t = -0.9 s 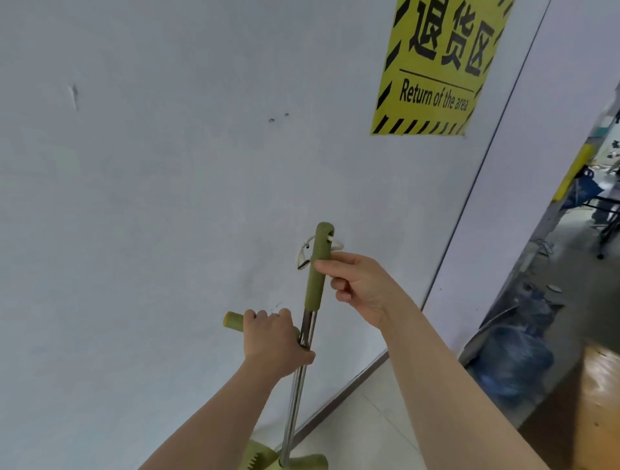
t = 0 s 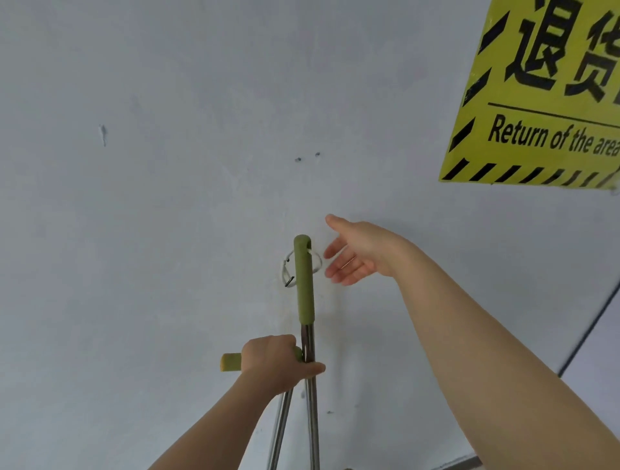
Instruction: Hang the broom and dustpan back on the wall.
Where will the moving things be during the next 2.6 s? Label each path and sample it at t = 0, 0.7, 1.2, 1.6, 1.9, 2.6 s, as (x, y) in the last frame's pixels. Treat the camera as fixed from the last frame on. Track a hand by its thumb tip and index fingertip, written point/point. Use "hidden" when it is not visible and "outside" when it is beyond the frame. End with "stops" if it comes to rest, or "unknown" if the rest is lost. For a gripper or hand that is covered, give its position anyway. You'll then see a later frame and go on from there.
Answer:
green broom and dustpan set: (308, 344) (296, 340) (283, 318) (277, 309) (278, 316) (286, 325)
left hand: (324, 365)/(290, 362) (311, 361)/(276, 358) (295, 339)/(260, 340) (290, 332)/(256, 334) (292, 340)/(258, 339) (280, 342)/(263, 343)
right hand: (326, 219)/(325, 258) (315, 222)/(309, 208) (308, 159)/(307, 147) (305, 145)/(298, 143) (307, 152)/(302, 147) (307, 171)/(304, 167)

